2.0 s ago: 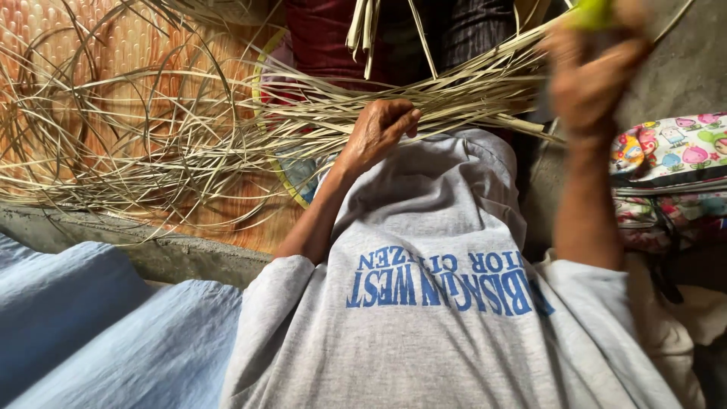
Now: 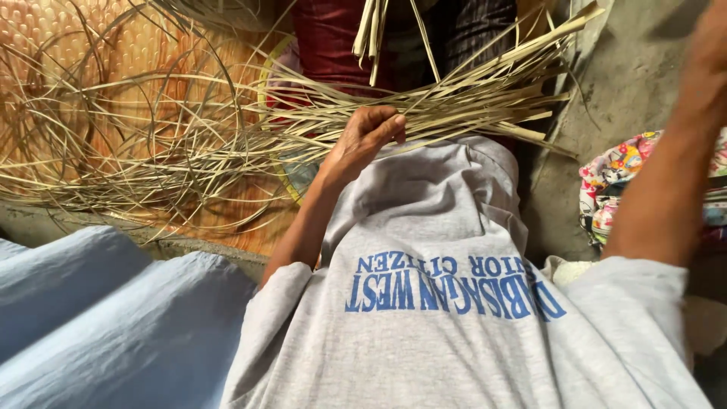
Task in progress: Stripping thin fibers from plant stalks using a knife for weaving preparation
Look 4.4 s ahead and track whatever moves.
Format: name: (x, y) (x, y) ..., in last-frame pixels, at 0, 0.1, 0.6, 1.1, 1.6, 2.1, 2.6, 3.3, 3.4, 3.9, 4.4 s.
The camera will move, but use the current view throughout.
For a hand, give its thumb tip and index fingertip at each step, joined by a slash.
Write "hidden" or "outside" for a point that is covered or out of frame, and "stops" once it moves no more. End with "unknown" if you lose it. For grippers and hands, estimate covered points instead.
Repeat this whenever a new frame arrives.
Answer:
knife with yellow-green handle: hidden (637, 25) (519, 64) (661, 42) (486, 79) (499, 83) (542, 70) (667, 55) (671, 63) (537, 66) (442, 78)
thin dried plant strip: (460, 75) (461, 70) (443, 73) (430, 57) (443, 75) (460, 80) (469, 102) (445, 79) (443, 77) (444, 80) (418, 82)
left hand: (402, 121)/(403, 141) (410, 120)/(410, 139) (416, 125)/(407, 144) (410, 98)/(415, 118) (439, 94)/(441, 111) (455, 113)/(445, 119) (449, 125)/(438, 134) (417, 132)/(407, 148) (411, 130)/(399, 147) (428, 115)/(418, 134) (428, 116)/(434, 108)

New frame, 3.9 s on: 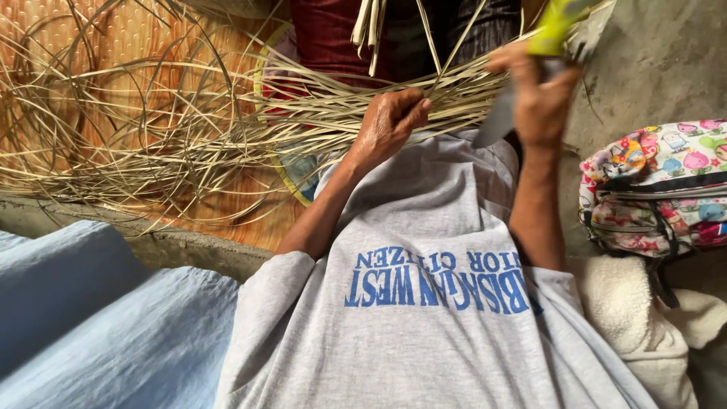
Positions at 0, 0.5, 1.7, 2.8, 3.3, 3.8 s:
knife with yellow-green handle: (543, 55) (442, 66) hidden (423, 93) (419, 96) (422, 99)
thin dried plant strip: (445, 68) (418, 70) (422, 78) (405, 102) (401, 108) (405, 110)
left hand: (428, 104)/(417, 125) (428, 106)/(435, 98) (388, 137)/(381, 159) (406, 117)/(410, 115) (407, 121)/(402, 123) (411, 125)/(400, 131)
right hand: (520, 47)/(504, 59) (422, 73)/(461, 52) outside/(681, 10) (394, 92)/(425, 99) (393, 96)/(413, 99) (395, 98)/(434, 110)

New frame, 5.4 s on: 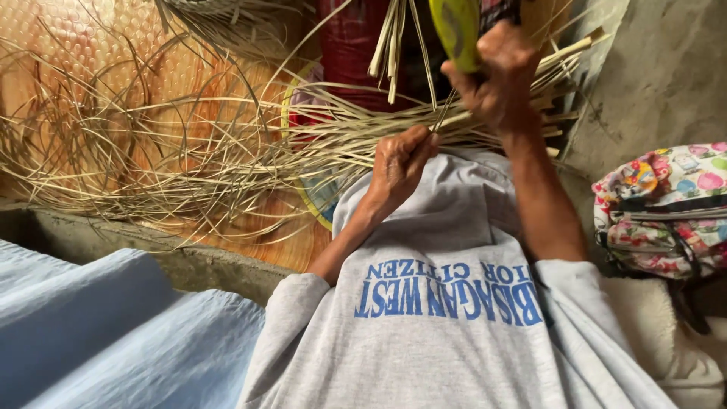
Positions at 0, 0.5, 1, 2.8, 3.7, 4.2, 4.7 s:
knife with yellow-green handle: (470, 66) hidden hidden hidden (425, 124) (469, 62) (544, 20)
thin dried plant strip: (443, 114) (471, 102) (446, 70) (448, 91) (415, 133) (440, 122) (413, 75)
left hand: (436, 138)/(425, 158) (416, 161)/(409, 184) (395, 113)/(401, 135) (392, 142)/(392, 161) (415, 141)/(414, 140) (420, 161)/(416, 171) (313, 124)/(319, 138)

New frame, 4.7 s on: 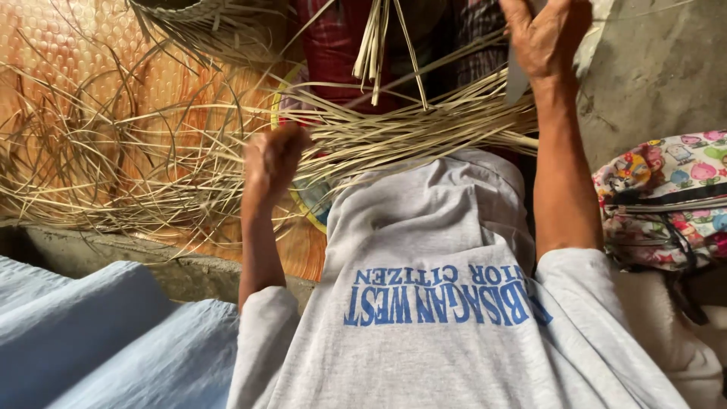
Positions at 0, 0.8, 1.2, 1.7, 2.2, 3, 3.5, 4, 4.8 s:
knife with yellow-green handle: (523, 28) (418, 80) (413, 98) (486, 58) (473, 64) (451, 74) (487, 56) (533, 34) (420, 107)
thin dried plant strip: (398, 84) (404, 96) (404, 114) (445, 111) (458, 88) (439, 120) (484, 112) (426, 81) (411, 135)
left hand: (301, 134)/(308, 148) (412, 109)/(412, 106) (414, 131)/(415, 133) (413, 151)/(403, 171) (408, 140)/(402, 158) (429, 147)/(432, 153) (412, 179)/(404, 194) (394, 138)/(394, 160) (413, 153)/(409, 170)
right hand: (495, 1)/outside (401, 88)/(435, 76) (397, 103)/(434, 110) (460, 69)/(495, 60) unknown

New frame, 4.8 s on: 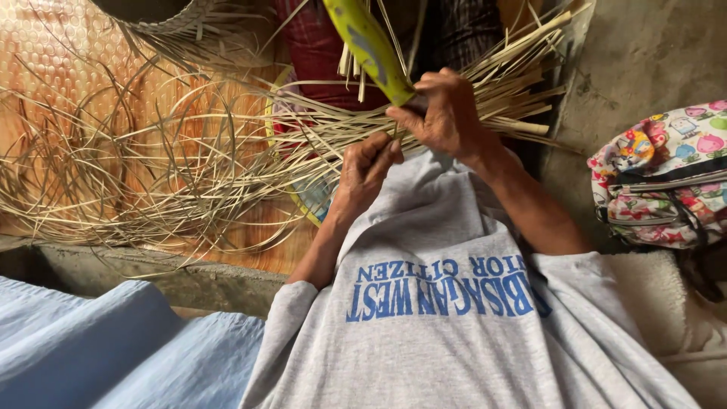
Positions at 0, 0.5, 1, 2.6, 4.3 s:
knife with yellow-green handle: (406, 98) (445, 65) (494, 23) (509, 17) hidden
thin dried plant strip: (398, 127) (424, 85) (422, 79) (418, 83) (448, 86)
left hand: (399, 146)/(398, 164) (390, 160)/(389, 179) (394, 147)/(394, 164) (379, 127)/(390, 144) (399, 162)/(400, 180)

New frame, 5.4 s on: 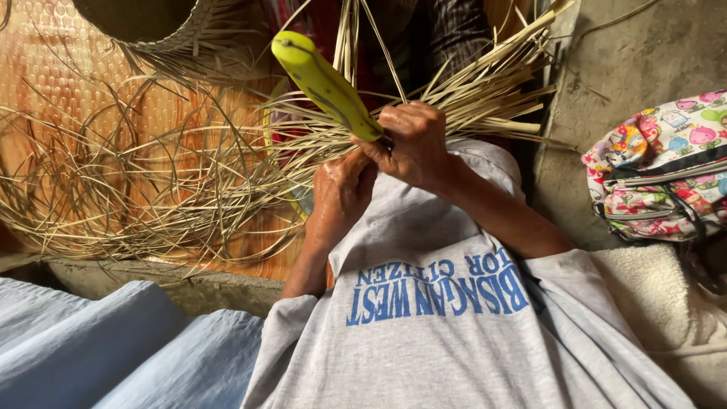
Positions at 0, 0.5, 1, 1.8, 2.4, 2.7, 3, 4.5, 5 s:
knife with yellow-green handle: (374, 134) (450, 11) (464, 16) (403, 80) (423, 77) (433, 76) (405, 103) hidden (525, 69)
thin dried plant strip: (370, 152) (392, 112) (358, 105) (399, 105) (430, 83) (408, 109) (395, 121) (407, 191) (402, 86)
left hand: (376, 164)/(369, 174) (353, 182)/(353, 191) (229, 148)/(234, 138) (398, 126)/(397, 130) (392, 123)/(397, 136) (400, 124)/(404, 136) (406, 134)/(408, 126) (351, 182)/(347, 200) (383, 130)/(387, 146)
right hand: (358, 138)/(387, 138) (424, 17)/(462, 0) (432, 15)/outside (390, 93)/(418, 84) unknown

